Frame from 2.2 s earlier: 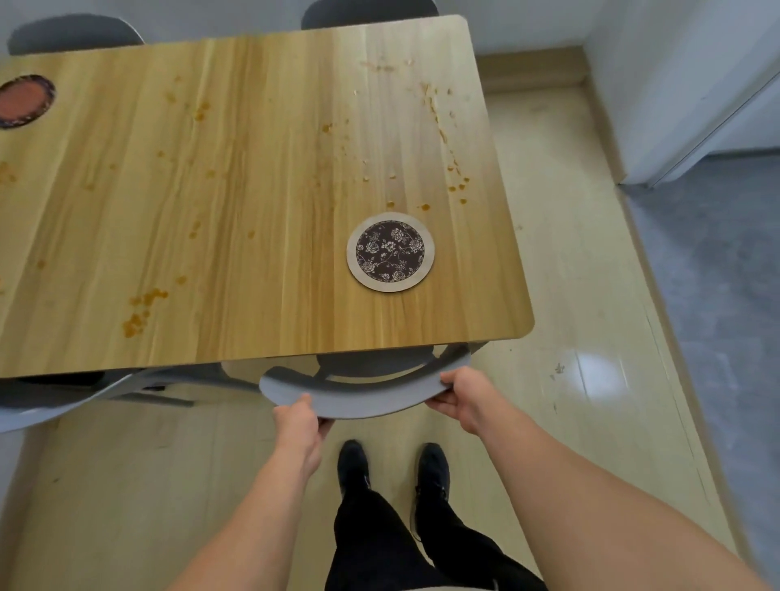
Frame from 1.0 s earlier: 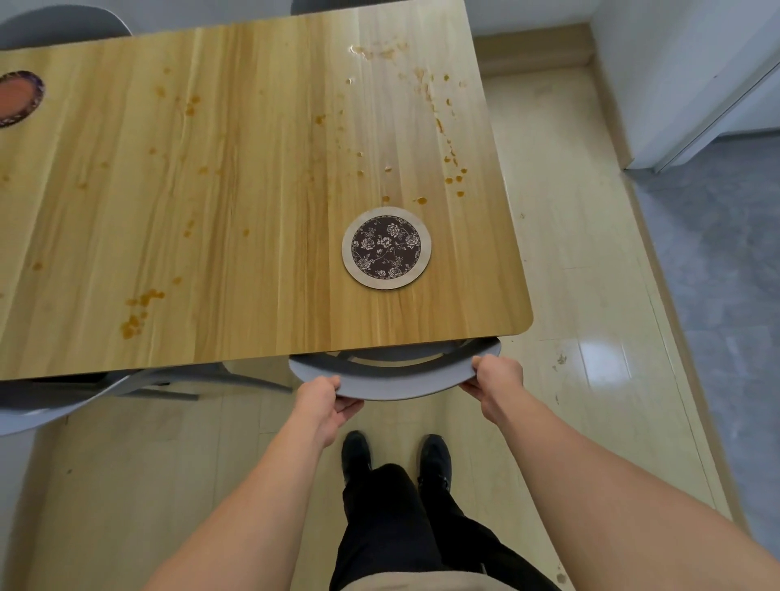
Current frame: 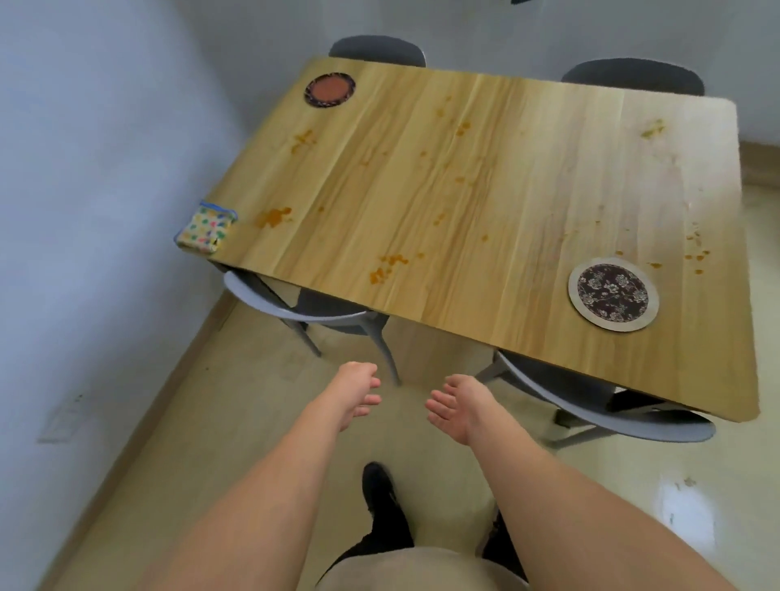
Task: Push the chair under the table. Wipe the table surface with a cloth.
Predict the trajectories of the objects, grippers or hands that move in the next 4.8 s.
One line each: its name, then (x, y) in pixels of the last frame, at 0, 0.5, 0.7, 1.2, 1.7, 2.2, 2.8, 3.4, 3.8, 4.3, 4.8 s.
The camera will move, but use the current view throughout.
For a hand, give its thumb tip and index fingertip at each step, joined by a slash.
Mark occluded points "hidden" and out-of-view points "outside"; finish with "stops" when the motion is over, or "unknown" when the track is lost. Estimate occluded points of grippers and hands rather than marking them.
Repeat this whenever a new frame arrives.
gray plastic chair: (305, 312) (305, 312) (305, 312) (287, 313) (267, 314) (246, 308) (243, 300) (234, 296) stops
polka-dot cloth with blue trim: (206, 229) (206, 229) (206, 229) (206, 229) (206, 229) (206, 229) (206, 229) (206, 229) (207, 229) (208, 235) (225, 224)
left hand: (371, 367)/(374, 371) (239, 356)/(248, 360) (239, 324)/(246, 330) (221, 293)/(229, 299) (207, 285)/(209, 284) (182, 290)/(186, 289) (187, 279)/(191, 279) (175, 273)/(163, 257) (187, 221)/(185, 199) (211, 224)/(219, 204) (233, 210)/(235, 192)
right hand: (445, 383)/(442, 390) (323, 340)/(332, 349) (308, 312)/(323, 323) (305, 316)/(318, 315) (278, 324)/(281, 331) (254, 300)/(277, 305) (247, 296)/(267, 303) (264, 303)/(257, 331) (259, 222)/(266, 229) (297, 223)/(319, 211) (303, 227)/(325, 219)

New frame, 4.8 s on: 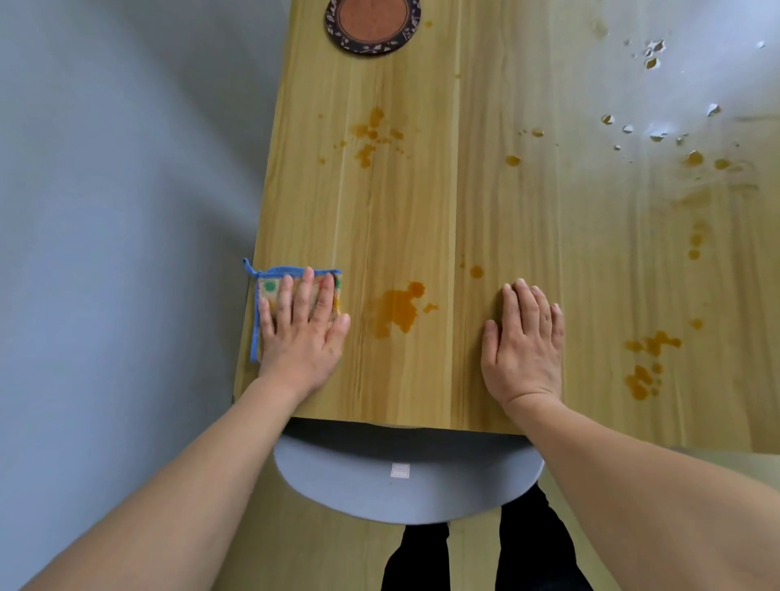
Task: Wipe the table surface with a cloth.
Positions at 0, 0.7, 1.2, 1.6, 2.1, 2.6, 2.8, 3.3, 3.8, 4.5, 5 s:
polka-dot cloth with blue trim: (299, 317) (311, 241) (321, 324) (323, 332) (328, 363) (335, 277) (337, 262) (337, 258) (338, 272) (350, 369) (354, 316)
left hand: (343, 314)/(325, 273) (349, 242)/(337, 202) (358, 330)/(349, 283) (362, 345)/(353, 293) (368, 379)/(356, 326) (377, 286)/(362, 237) (377, 267)/(367, 222) (376, 266)/(367, 220) (380, 286)/(367, 236) (387, 387)/(379, 331) (396, 327)/(385, 273)
right hand: (492, 321)/(512, 287) (496, 321)/(513, 289) (495, 320)/(511, 287) (497, 321)/(510, 285) (500, 326)/(521, 284) (501, 328)/(522, 282) (500, 327)/(520, 283) (527, 302)/(535, 270) (532, 300)/(541, 264) (534, 304)/(554, 263) (535, 303)/(552, 262)

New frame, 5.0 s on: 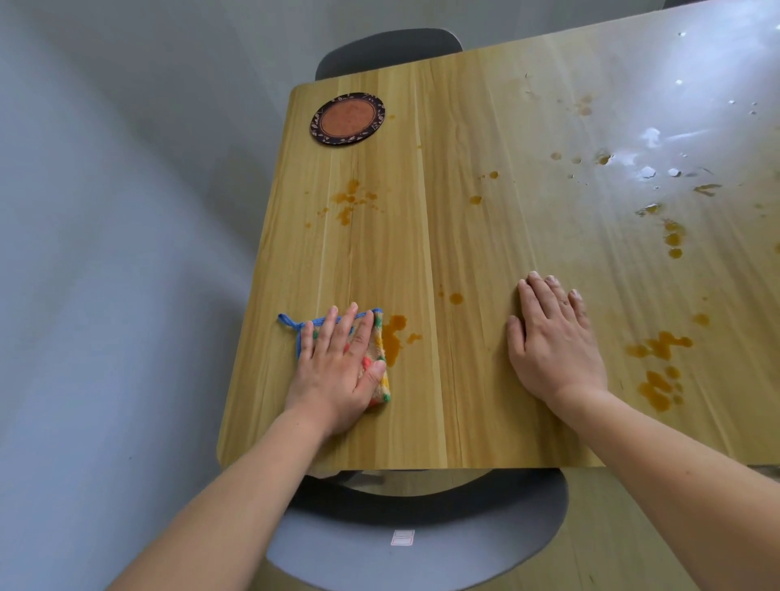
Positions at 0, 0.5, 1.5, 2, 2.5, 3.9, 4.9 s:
polka-dot cloth with blue trim: (341, 359) (351, 306) (382, 410) (390, 306) (405, 348) (426, 281) (367, 315)
left hand: (377, 358)/(363, 307) (386, 304)/(375, 262) (424, 411)/(410, 353) (427, 306)/(415, 261) (445, 347)/(428, 296) (463, 282)/(449, 238) (396, 293)/(353, 278)

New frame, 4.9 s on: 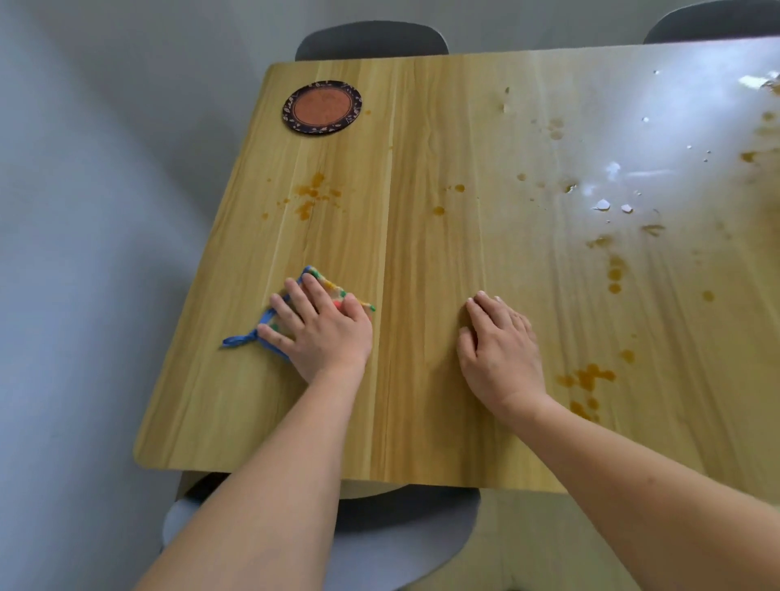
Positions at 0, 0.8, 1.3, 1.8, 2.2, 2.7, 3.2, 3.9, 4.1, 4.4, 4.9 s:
polka-dot cloth with blue trim: (312, 317) (453, 422) (455, 366) (446, 321) (444, 266) (446, 181) (436, 250) (412, 237) (394, 292) (390, 212) (377, 237)
left hand: (344, 297)/(303, 277) (495, 431)/(483, 369) (496, 368)/(484, 314) (487, 319)/(473, 268) (474, 261)/(469, 219) (474, 178)/(469, 147) (466, 250)/(458, 210) (444, 237)/(438, 200) (423, 301)/(418, 261) (420, 211)/(413, 177) (408, 236)/(399, 198)
right hand: (464, 326)/(468, 294) (513, 326)/(513, 281) (521, 322)/(512, 281) (526, 311)/(521, 305) (511, 302)/(514, 212) (511, 301)/(509, 224) (512, 297)/(515, 218) (516, 280)/(509, 222) (512, 280)/(507, 222) (513, 277)/(508, 220) (509, 276)/(509, 231)

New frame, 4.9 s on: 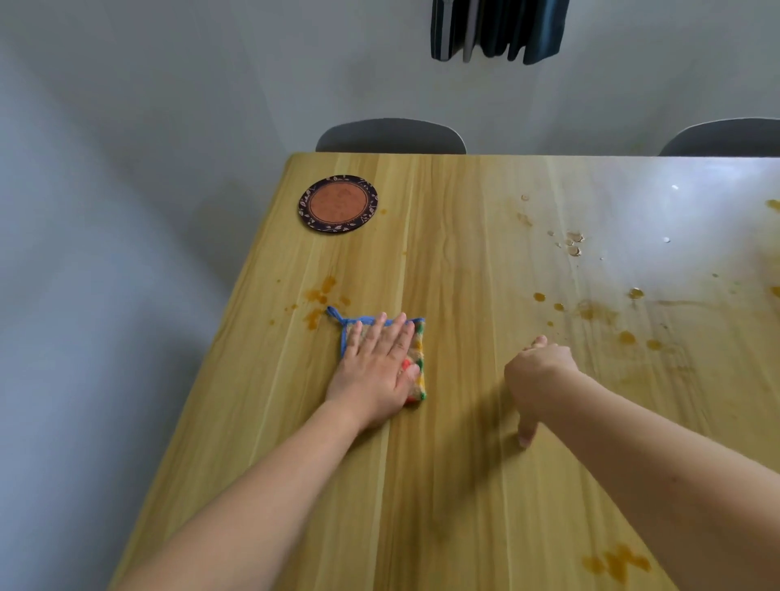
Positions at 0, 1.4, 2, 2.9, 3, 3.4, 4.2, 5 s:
polka-dot cloth with blue trim: (381, 359) (322, 326) (288, 340) (246, 347) (250, 342) (270, 261) (296, 284) (367, 256)
left hand: (415, 362)/(407, 318) (350, 333)/(353, 290) (315, 348)/(315, 311) (274, 355)/(278, 318) (276, 350)/(283, 313) (294, 267)/(296, 236) (321, 291)/(325, 257) (392, 260)/(392, 227)
right hand: (522, 418)/(522, 359) (414, 311)/(428, 284) stops

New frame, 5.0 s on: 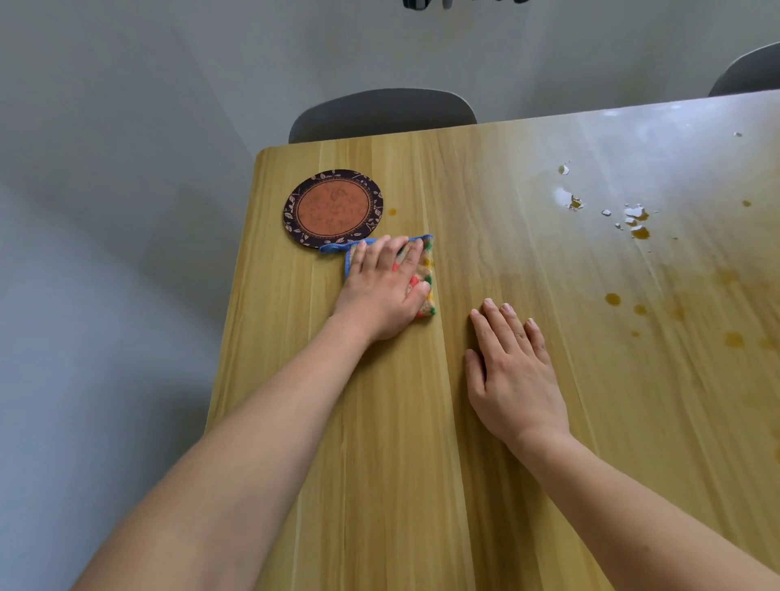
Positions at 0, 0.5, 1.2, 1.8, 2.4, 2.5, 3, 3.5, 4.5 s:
polka-dot cloth with blue trim: (390, 279) (416, 274) (512, 246) (360, 298) (286, 313) stops
round terracotta coaster with dark patterned rim: (333, 210) (333, 210) (333, 210) (333, 210) (333, 210) (333, 210) (328, 209) (326, 202) (334, 520)
left hand: (424, 280)/(415, 236) (449, 276)/(444, 235) (545, 254)/(538, 211) (388, 308)/(386, 264) (318, 317)/(309, 272) stops
right hand: (472, 349)/(477, 307) (473, 350)/(478, 311) (474, 351)/(480, 311) (474, 349)/(479, 308) (459, 310)/(463, 298) (428, 265)/(429, 245) (342, 191)/(370, 174) (358, 183)/(353, 165) (346, 334)/(346, 341)

